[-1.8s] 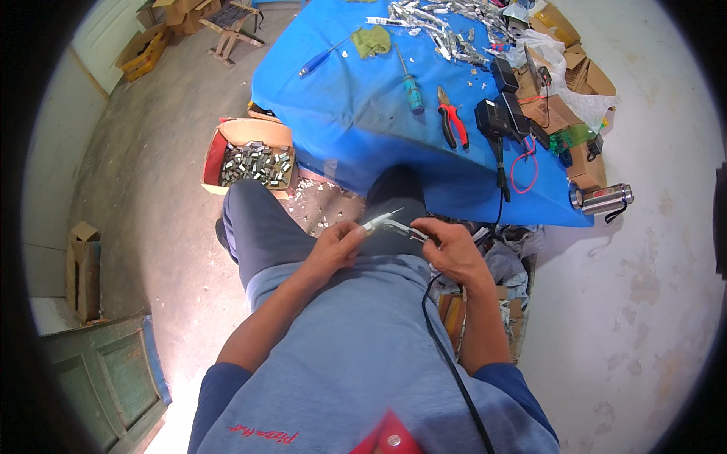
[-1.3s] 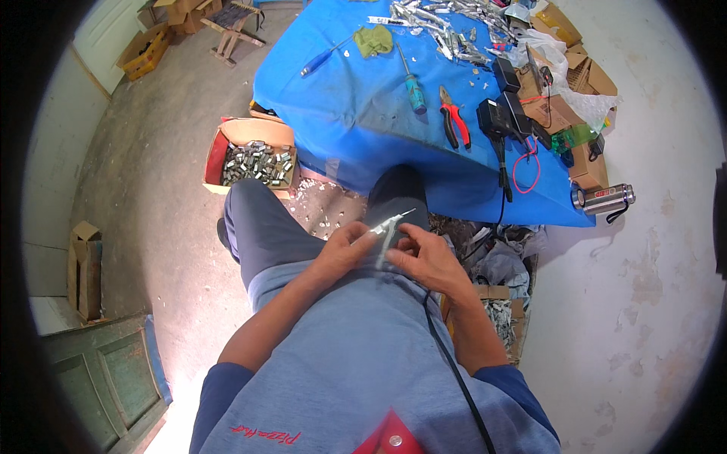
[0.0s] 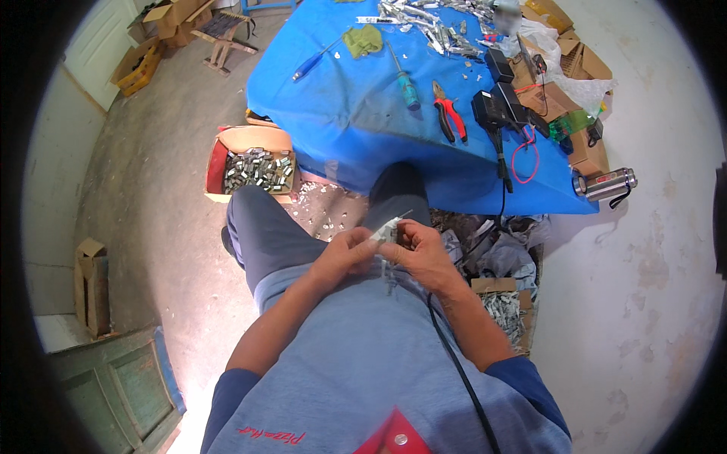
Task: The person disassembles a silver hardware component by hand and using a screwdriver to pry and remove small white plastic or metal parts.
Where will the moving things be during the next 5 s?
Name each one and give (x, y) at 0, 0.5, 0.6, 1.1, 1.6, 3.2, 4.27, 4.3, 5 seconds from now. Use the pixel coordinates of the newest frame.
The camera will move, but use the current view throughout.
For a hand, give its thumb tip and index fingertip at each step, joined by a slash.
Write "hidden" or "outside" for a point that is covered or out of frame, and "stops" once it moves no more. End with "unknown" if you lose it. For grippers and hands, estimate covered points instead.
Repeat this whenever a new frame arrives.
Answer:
silver metal component with thin shaft: (384, 232) (375, 240) (374, 242) (374, 234) (377, 218) (376, 251) (393, 237) (392, 237) (390, 247)
small white plastic frame piece: (389, 270) (395, 246) (398, 246) (394, 236) (397, 222) hidden hidden hidden hidden
left hand: (376, 241)/(377, 249) (380, 249)/(379, 255) (376, 251)/(373, 254) (372, 241)/(363, 261) (362, 218)/(366, 248) (374, 225)/(376, 263) (397, 236)/(384, 265) (397, 234)/(384, 262) (389, 244)/(379, 269)
right hand: (381, 247)/(381, 235) (388, 260)/(385, 245) (391, 260)/(390, 246) (401, 245)/(399, 235) (402, 233)/(394, 220) (396, 246)/(394, 232) (408, 241)/(414, 235) (408, 240)/(414, 234) (399, 251)/(398, 244)

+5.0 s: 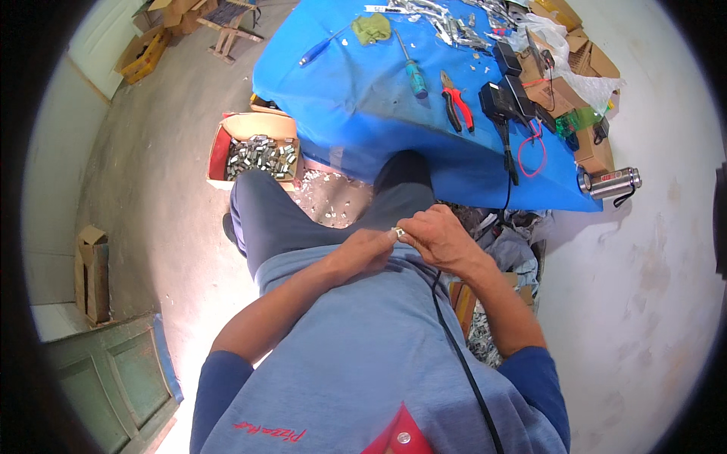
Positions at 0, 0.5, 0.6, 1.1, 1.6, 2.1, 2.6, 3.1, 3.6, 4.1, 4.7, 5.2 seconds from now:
silver metal component with thin shaft: (394, 234) (391, 226) (395, 234) (390, 230) (384, 233) (386, 232) (374, 220) (377, 226) (371, 222) (377, 218) (361, 199) (359, 209)
left hand: (394, 231)/(382, 256) (407, 230)/(392, 250) (411, 243)/(395, 258) (400, 240)/(390, 245) (392, 245)/(382, 248) (403, 245)/(393, 251) (388, 227)/(383, 241) (389, 234)/(383, 242) (383, 227)/(379, 235) (373, 211)/(367, 235) (358, 200)/(358, 211) (348, 186)/(356, 221)
right hand: (403, 238)/(403, 231) (418, 227)/(415, 224) (420, 231)/(419, 230) (407, 228)/(410, 223) (403, 232)/(405, 231) (404, 229)/(404, 226) (382, 226)/(388, 224) (391, 231)/(391, 225) (381, 225)/(380, 226) (385, 223)/(388, 223) (363, 204)/(366, 214) (391, 218)/(385, 214)

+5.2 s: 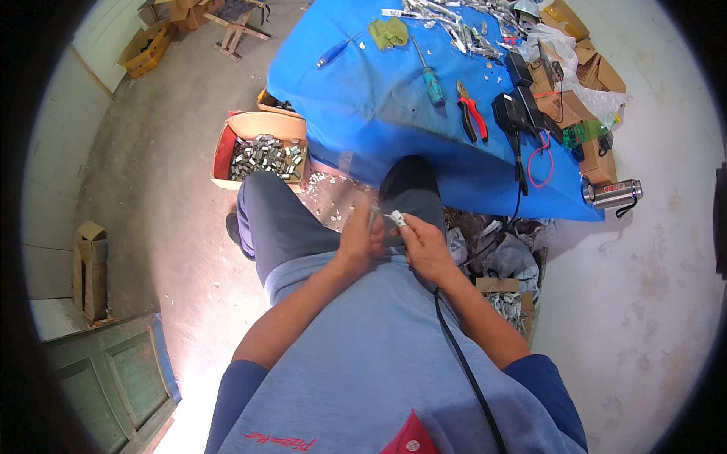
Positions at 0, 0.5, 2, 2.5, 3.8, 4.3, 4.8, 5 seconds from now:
silver metal component with thin shaft: (373, 217) (384, 231) (350, 68) hidden hidden hidden hidden hidden
long white and silver component: hidden hidden hidden hidden (471, 36) (465, 32) (460, 49) (465, 71)
left hand: (363, 194)/(370, 229) (380, 206)/(379, 246) (360, 212)/(361, 231) (357, 212)/(359, 229) (339, 223)/(339, 239) (332, 224)/(333, 239) (342, 218)/(344, 234) (349, 214)/(351, 233)
right hand: (405, 226)/(398, 222) (526, 293)/(537, 287) (367, 89)/(374, 52) (420, 176)/(420, 184) (470, 71)/(468, 70) (452, 42)/(456, 42) (458, 59)/(457, 65) (464, 96)/(456, 96)

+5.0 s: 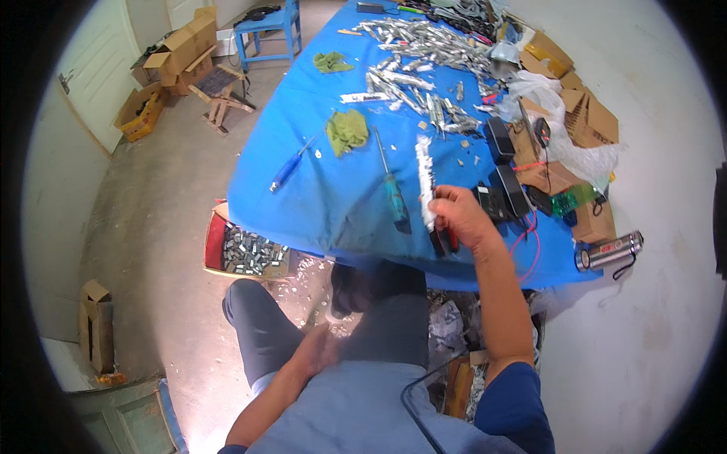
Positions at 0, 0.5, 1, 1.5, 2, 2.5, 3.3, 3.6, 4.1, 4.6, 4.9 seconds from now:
long white and silver component: (426, 182) (358, 311) (353, 331) (351, 339) (349, 342) (355, 346) (341, 364) (349, 368) (356, 366) (362, 370) (358, 371)
left hand: (327, 323)/(330, 340) (328, 325)/(336, 345) (350, 344)/(355, 354) (349, 345)/(353, 356) (343, 341)/(353, 357) (350, 351)/(353, 365) (344, 344)/(349, 368) (349, 351)/(349, 371) (350, 363)/(349, 376) (374, 373)/(366, 366) (374, 375)/(367, 363)
right hand: (430, 204)/(422, 203) (360, 328)/(359, 325) (354, 346)/(355, 343) (352, 356)/(347, 342) (357, 336)/(354, 331) (353, 351)/(358, 346) (373, 342)/(361, 327) (382, 357)/(384, 340) (371, 334)/(388, 344) (365, 349)/(393, 356) (352, 351)/(381, 359)

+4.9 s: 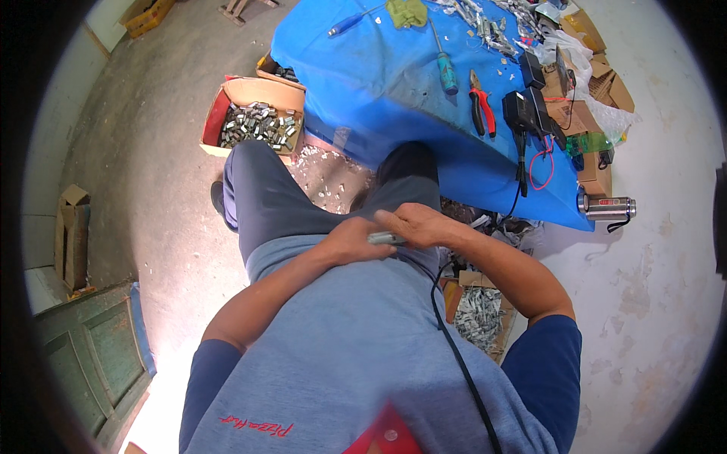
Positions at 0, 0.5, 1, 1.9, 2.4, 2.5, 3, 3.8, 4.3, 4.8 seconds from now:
long white and silver component: (384, 238) (384, 242) (387, 243) (355, 200) (360, 213) (363, 213) (366, 224) (372, 203) stops
left hand: (393, 252)/(383, 242) (384, 257)/(373, 251) (385, 257)/(373, 252) (366, 210)/(354, 228) (369, 228)/(351, 237) (372, 229)/(352, 240) (371, 206)/(369, 243) (357, 198)/(373, 216) (354, 194)/(367, 222) (358, 197)/(376, 219)
right hand: (377, 217)/(398, 238) (387, 206)/(381, 241) (382, 214)/(393, 247) (387, 213)/(379, 254) (490, 254)/(483, 262) (509, 282)/(507, 285) (408, 214)/(404, 203) (394, 183)/(383, 176) (383, 190)/(380, 179) (382, 194)/(379, 180)

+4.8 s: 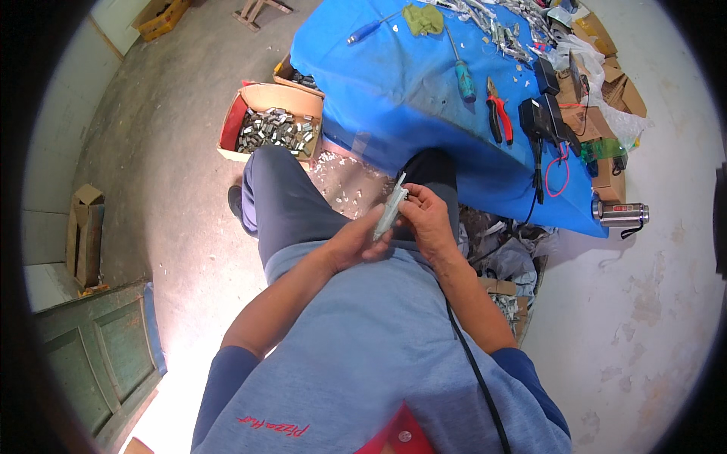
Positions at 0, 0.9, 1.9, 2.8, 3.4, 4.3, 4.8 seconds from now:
long white and silver component: (390, 210) (407, 205) (402, 205) (398, 209) (395, 201) (383, 245) (390, 247)
left hand: (378, 204)/(395, 226) (397, 218)/(394, 244) (399, 225)/(389, 248) (390, 220)/(385, 243) (394, 228)/(388, 233) (381, 207)/(395, 219) (389, 213)/(384, 235)
right hand: (401, 201)/(398, 187) (404, 208)/(401, 198) (403, 215)/(401, 204) (406, 221)/(399, 212) (402, 213)/(399, 212) (381, 226)/(384, 225) (400, 229)/(400, 231)

